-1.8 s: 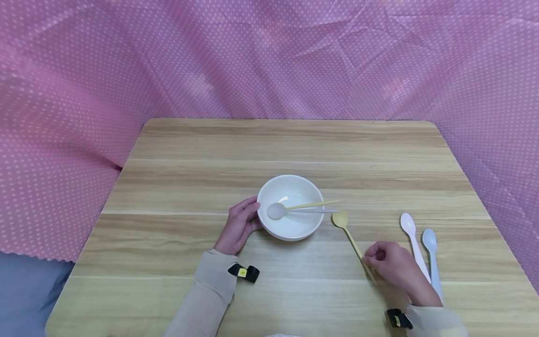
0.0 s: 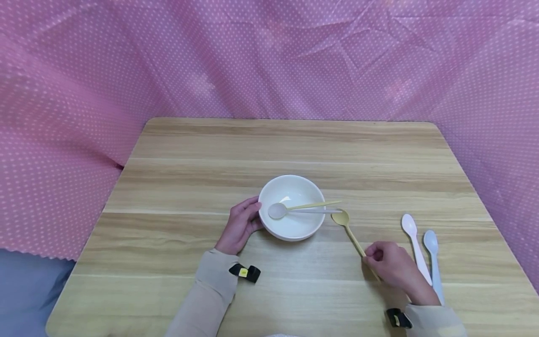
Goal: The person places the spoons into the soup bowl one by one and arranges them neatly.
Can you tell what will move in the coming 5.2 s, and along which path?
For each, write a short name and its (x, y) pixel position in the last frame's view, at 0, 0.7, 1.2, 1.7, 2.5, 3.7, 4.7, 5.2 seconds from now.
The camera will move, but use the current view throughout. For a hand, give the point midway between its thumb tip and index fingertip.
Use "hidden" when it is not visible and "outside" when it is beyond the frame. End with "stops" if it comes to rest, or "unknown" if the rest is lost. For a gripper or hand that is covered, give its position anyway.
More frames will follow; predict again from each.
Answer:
long yellow spoon: (356, 244) (361, 234) (366, 228) (369, 226) (372, 225) (373, 230) (372, 231) (363, 230)
right hand: (361, 258) (366, 246) (371, 235) (375, 230) (382, 227) (386, 228) (385, 228) (377, 225)

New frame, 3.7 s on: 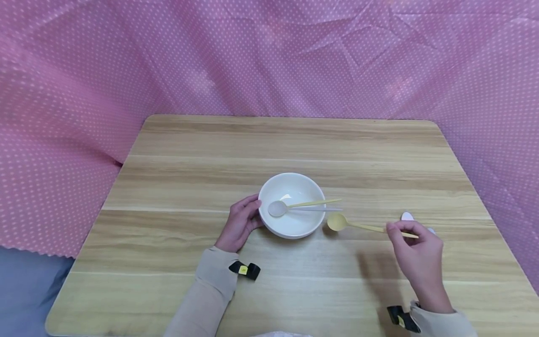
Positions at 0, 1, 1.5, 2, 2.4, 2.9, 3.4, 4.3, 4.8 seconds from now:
long yellow spoon: (373, 228) (372, 230) (364, 228) (347, 221) (339, 216) (329, 213) (320, 212) (309, 212) (305, 212)
right hand: (386, 226) (385, 227) (377, 224) (361, 216) (352, 211) (342, 209) (333, 208) (319, 210) (315, 211)

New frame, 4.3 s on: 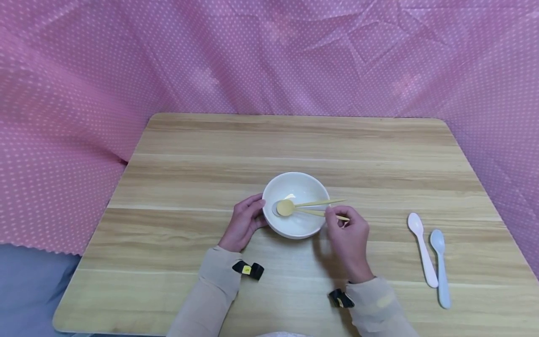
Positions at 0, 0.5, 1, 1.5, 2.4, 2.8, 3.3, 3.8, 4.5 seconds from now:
right hand: (324, 210) (320, 211) (319, 212) (325, 215) (337, 215) (339, 215) (345, 217) (362, 222) (376, 226)

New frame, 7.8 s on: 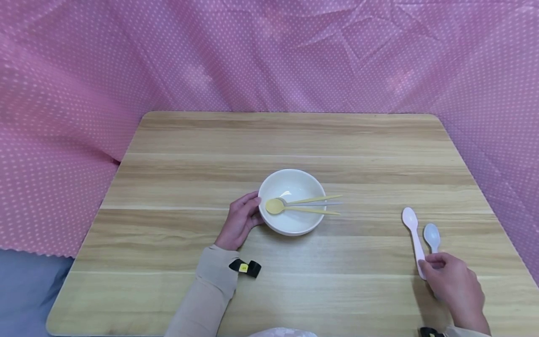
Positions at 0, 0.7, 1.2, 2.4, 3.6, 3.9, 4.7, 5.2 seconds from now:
pale pink plastic spoon: (417, 243) (416, 244) (415, 244) (412, 242) (421, 227) (428, 221) stops
right hand: (419, 259) (417, 260) (415, 259) (413, 259) (428, 240) (437, 232) (441, 227) (440, 225)

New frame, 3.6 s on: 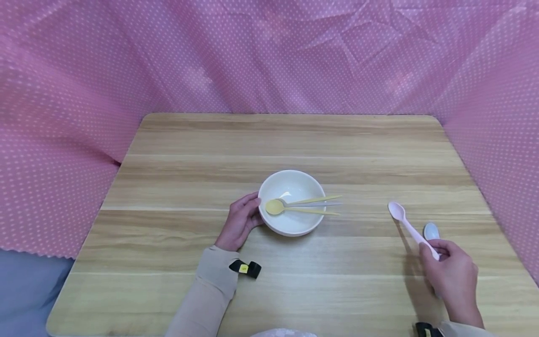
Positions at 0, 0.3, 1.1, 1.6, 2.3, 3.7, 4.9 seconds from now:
pale pink plastic spoon: (414, 232) (421, 227) (421, 226) (419, 227) (410, 226) (400, 217) (384, 214)
right hand: (421, 244) (430, 236) (434, 232) (433, 230) (425, 229) (418, 222) (404, 219)

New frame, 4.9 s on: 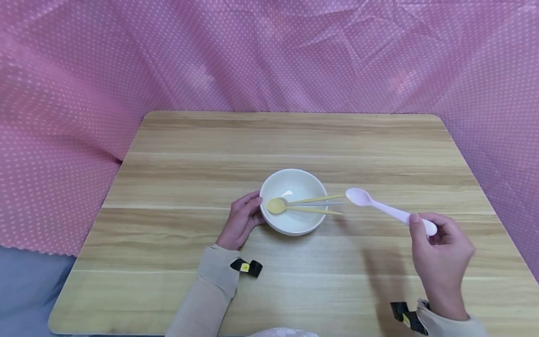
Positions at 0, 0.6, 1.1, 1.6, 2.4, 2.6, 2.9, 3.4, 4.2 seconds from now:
pale pink plastic spoon: (392, 212) (369, 209) (351, 212) (337, 214) (320, 214) (317, 214) (314, 214) (307, 215) (299, 212)
right hand: (412, 216) (387, 212) (368, 215) (353, 214) (335, 214) (332, 214) (329, 215) (321, 216) (312, 215)

